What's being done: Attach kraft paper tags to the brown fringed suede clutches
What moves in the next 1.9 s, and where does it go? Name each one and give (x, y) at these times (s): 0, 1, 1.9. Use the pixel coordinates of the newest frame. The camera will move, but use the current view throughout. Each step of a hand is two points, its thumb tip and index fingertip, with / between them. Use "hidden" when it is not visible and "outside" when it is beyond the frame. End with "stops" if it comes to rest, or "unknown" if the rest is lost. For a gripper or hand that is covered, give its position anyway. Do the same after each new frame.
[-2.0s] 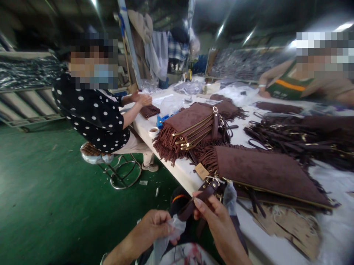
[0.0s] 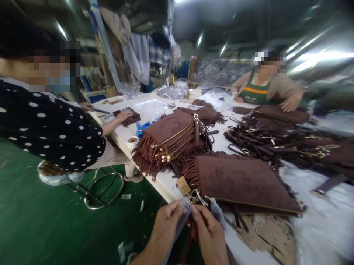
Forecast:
dark brown leather wrist strap with gold clasp: (185, 217) (191, 216) (195, 229)
clear plastic sleeve: (180, 223) (190, 216) (195, 225)
left hand: (184, 203)/(192, 211) (193, 197)/(195, 197) (194, 202)/(197, 208)
right hand: (193, 209)/(188, 210) (204, 202)/(204, 204) (206, 212)/(201, 214)

